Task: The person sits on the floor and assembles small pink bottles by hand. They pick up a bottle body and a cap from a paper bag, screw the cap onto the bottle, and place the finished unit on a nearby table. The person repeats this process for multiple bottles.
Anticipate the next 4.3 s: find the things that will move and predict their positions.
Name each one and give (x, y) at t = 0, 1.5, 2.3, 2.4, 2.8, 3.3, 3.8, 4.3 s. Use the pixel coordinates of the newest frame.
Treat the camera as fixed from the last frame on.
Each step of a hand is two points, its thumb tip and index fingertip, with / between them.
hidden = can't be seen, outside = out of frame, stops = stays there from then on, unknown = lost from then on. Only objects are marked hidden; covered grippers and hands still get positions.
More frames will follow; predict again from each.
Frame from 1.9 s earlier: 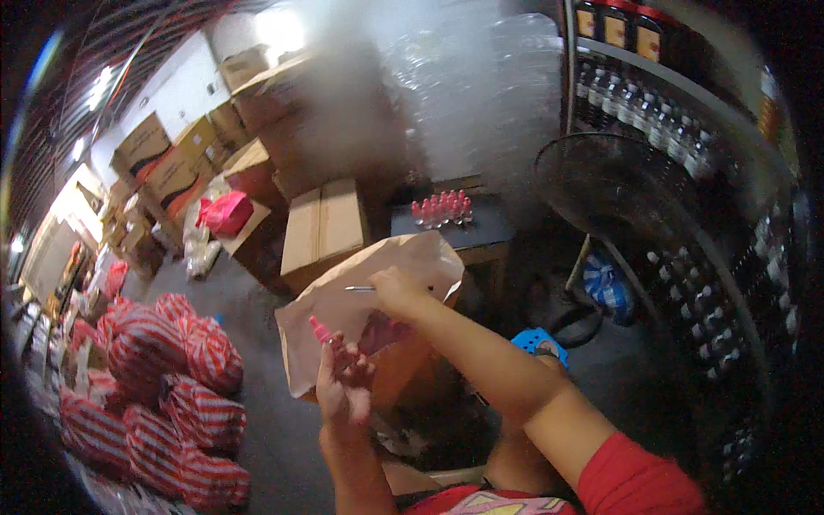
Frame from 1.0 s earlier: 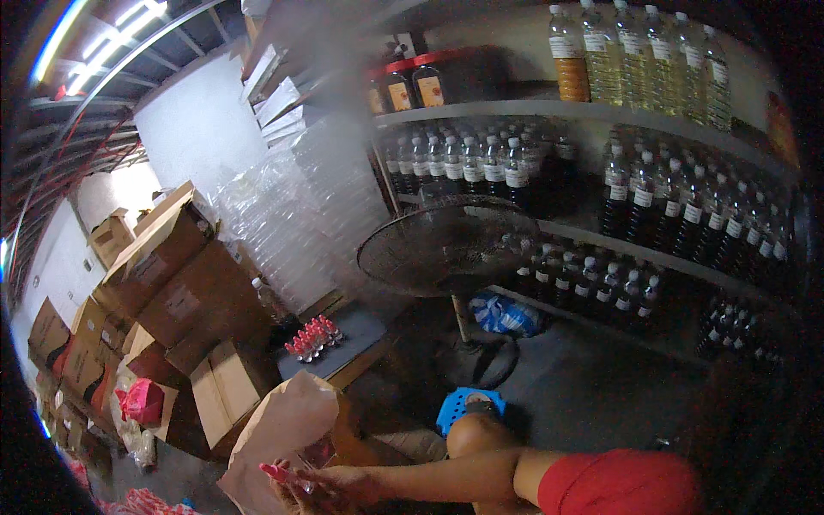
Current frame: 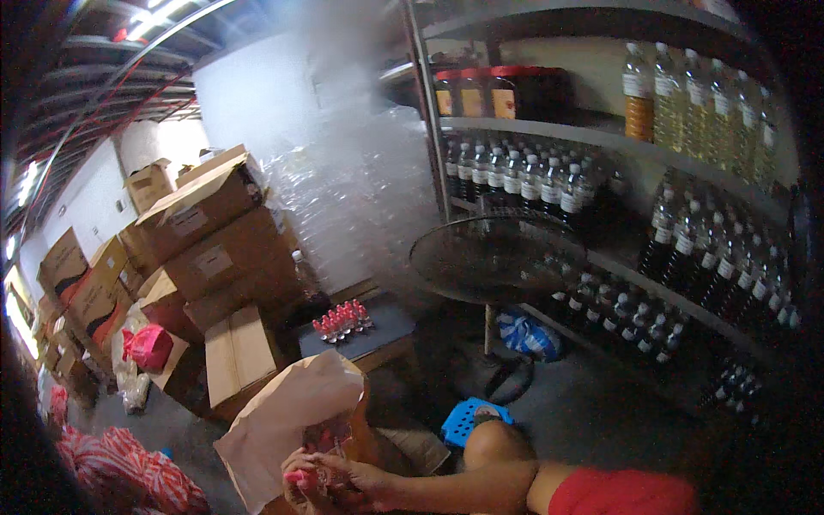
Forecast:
small clear bottle with pink cap: (309, 479) (337, 485) (313, 471) (307, 471) (268, 462) hidden hidden hidden
clear plastic wrapper: hidden hidden hidden hidden (309, 459) (323, 405) (314, 397) (317, 395)
left hand: (286, 456)/(296, 444) (294, 486)/(316, 475) (287, 474)/(293, 462) (284, 473)/(292, 461) (261, 464)/(268, 451) (277, 443)/(242, 433) (425, 500)/(418, 490) (442, 498)/(433, 491)
right hand: (320, 461)/(303, 467) (346, 464)/(345, 483) (324, 486)/(327, 469) (321, 480)/(325, 471) (323, 455)/(319, 456) (324, 413)/(326, 398) (311, 401)/(313, 385) (314, 400)/(316, 386)

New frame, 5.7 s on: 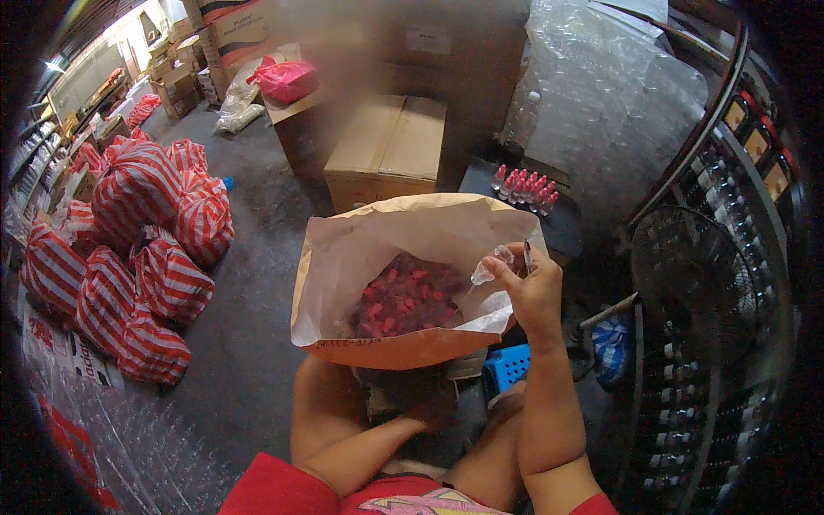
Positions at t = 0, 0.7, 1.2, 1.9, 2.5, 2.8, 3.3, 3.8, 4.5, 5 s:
small clear bottle with pink cap: hidden hidden hidden hidden hidden hidden hidden hidden (502, 177) (527, 220)
large brown paper bag: (412, 291) (412, 291) (412, 291) (412, 291) (412, 291) (421, 295) (380, 284) (396, 272) stops
thin metal blade tool: (528, 256) (526, 255) (525, 260) (526, 265) (638, 283) (647, 286) (645, 290) (632, 318) (611, 355) (612, 314)
left hand: (452, 414)/(449, 392) (454, 416)/(449, 393) (456, 416)/(451, 399) (445, 413)/(451, 401) (494, 384)/(508, 366) (467, 306)/(475, 287) (342, 221)/(331, 220) (527, 319)/(534, 303) (510, 185)/(501, 166) (526, 214)/(522, 211)
right hand: (490, 260)/(502, 259) (490, 260)/(501, 255) (490, 261)/(501, 243) (495, 261)/(505, 236) (617, 262)/(611, 263) (624, 274)/(618, 274) (626, 283)/(620, 284) (588, 318)/(588, 312) (616, 362)/(611, 353) (612, 329)/(613, 314)

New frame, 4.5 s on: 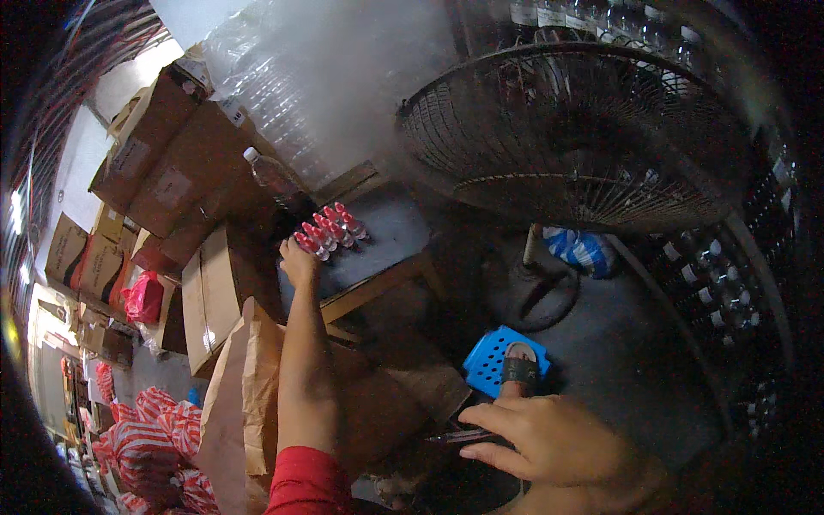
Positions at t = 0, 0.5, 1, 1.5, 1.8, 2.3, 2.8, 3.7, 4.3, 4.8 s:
small clear bottle with pink cap: (300, 245) (332, 278) (273, 488) (236, 514) (251, 512) outside outside outside (269, 510) outside
thin metal blade tool: (460, 438) (413, 393) (292, 467) outside outside outside outside (261, 495) (260, 493) (276, 504)
left hand: (312, 244)/(292, 236) (325, 276)/(320, 275) (247, 497)/(253, 484) (211, 507)/(213, 511) (221, 501)/(225, 507) outside outside (218, 509)/(221, 511) (253, 514)/(238, 493) outside
right hand: (465, 453)/(470, 422) (417, 422)/(423, 381) (303, 502)/(300, 476) outside outside outside outside outside/(257, 502) outside/(259, 496) outside

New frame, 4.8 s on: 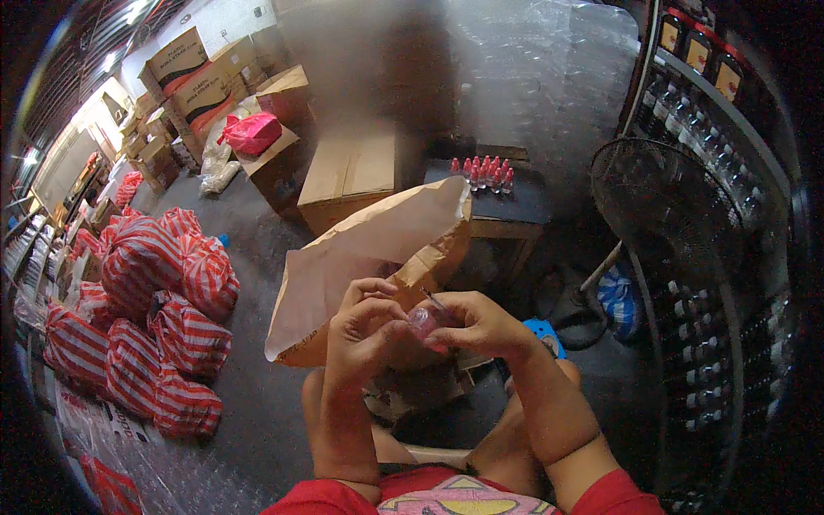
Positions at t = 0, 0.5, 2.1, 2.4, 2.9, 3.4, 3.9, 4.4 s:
small clear bottle with pink cap: (427, 324) (437, 297) (436, 301) (439, 315) (449, 333) (450, 344) (461, 350) (458, 350)
thin metal blade tool: (435, 301) (450, 275) (446, 288) (473, 283) (472, 284) (474, 292) (479, 297) (471, 297)
left hand: (405, 327)/(402, 315) (423, 311)/(421, 304) (416, 301)/(409, 276) (419, 318)/(418, 297) (424, 333)/(427, 326) (428, 336)/(432, 332) (431, 365)/(433, 352) (430, 375)/(429, 361)
right hand: (427, 337)/(421, 323) (427, 304)/(438, 279) (432, 328)/(425, 295) (447, 317)/(440, 302) (465, 313)/(446, 320) (464, 333)/(449, 330) (468, 352)/(452, 339) (461, 346)/(450, 342)

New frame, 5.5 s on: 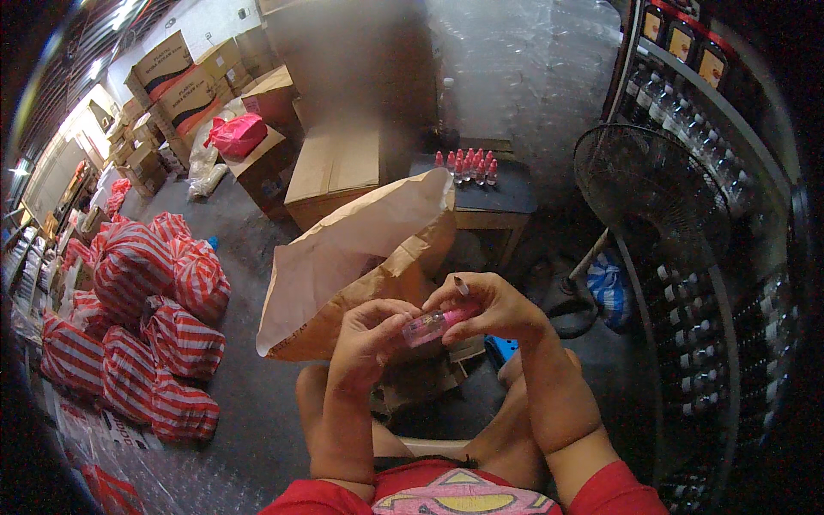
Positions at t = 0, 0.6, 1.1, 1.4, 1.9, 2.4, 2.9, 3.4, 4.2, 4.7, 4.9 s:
small clear bottle with pink cap: (435, 324) (417, 337) (422, 295) (401, 297) (405, 313) (403, 316) (371, 311) (322, 298) (269, 309) (336, 277) (371, 249)
large brown paper bag: (366, 270) (366, 270) (366, 270) (366, 270) (366, 270) (366, 270) (366, 270) (366, 270) (361, 284) (356, 289) (356, 289)
thin metal blade tool: (461, 286) (442, 290) (468, 282) (425, 318) (426, 293) (435, 295) (444, 305) (424, 313) (357, 208) (371, 205) (388, 209)
clear plastic wrapper: hidden hidden hidden hidden hidden hidden (400, 313) (374, 320) (290, 361) (362, 261) hidden
left hand: (399, 315)/(407, 310) (397, 306)/(398, 307) (386, 295)/(401, 291) (380, 292)/(371, 271) (403, 306)/(393, 274) (406, 315)/(400, 280) (359, 293)/(382, 288) (279, 292)/(303, 273) (273, 306)/(257, 276) (341, 276)/(330, 257) (375, 261)/(358, 254)
right hand: (448, 342)/(432, 306) (431, 315)/(423, 312) (433, 303)/(432, 280) (404, 319)/(413, 292) (409, 306)/(417, 316) (412, 309)/(419, 329) (418, 325)/(440, 340) (408, 333)/(427, 347) (345, 230)/(371, 224) (364, 213)/(375, 237) (376, 216)/(375, 245)

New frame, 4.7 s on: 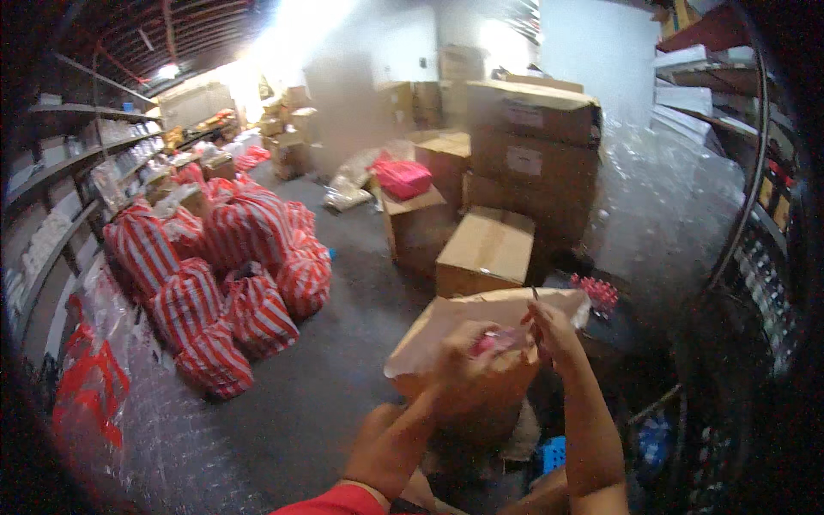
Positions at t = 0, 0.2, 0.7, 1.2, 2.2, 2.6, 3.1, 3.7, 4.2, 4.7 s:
small clear bottle with pink cap: (493, 342) (524, 333) (539, 339) (541, 342) (542, 339) (540, 337) (527, 336) hidden hidden hidden
large brown paper bag: (474, 360) (474, 360) (474, 360) (474, 360) (474, 360) (474, 360) (474, 360) (484, 358) (481, 351) (494, 354)
thin metal blade tool: (536, 300) (547, 308) (569, 340) (564, 345) (576, 335) (563, 323) (555, 333) (553, 319) (543, 319) (553, 321)
clear plastic wrapper: (514, 339) hidden hidden hidden hidden (546, 341) (540, 338) (541, 325) (534, 331) (541, 329)
left hand: (497, 343)/(495, 326) (525, 343)/(515, 332) (532, 317)/(526, 342) (539, 322)/(529, 346) (540, 320)/(520, 337) (542, 321)/(522, 329) (525, 312)/(510, 320) (500, 312)/(473, 305) (508, 384)/(500, 371) (536, 456)/(545, 429)
right hand: (530, 304)/(525, 325) (537, 310)/(524, 331) (559, 330)/(556, 333) (558, 332)/(560, 332) (564, 324)/(553, 332) (554, 324)/(545, 335) (553, 324)/(535, 336) (539, 330)/(549, 317) (531, 333)/(542, 323) (539, 335)/(551, 318)

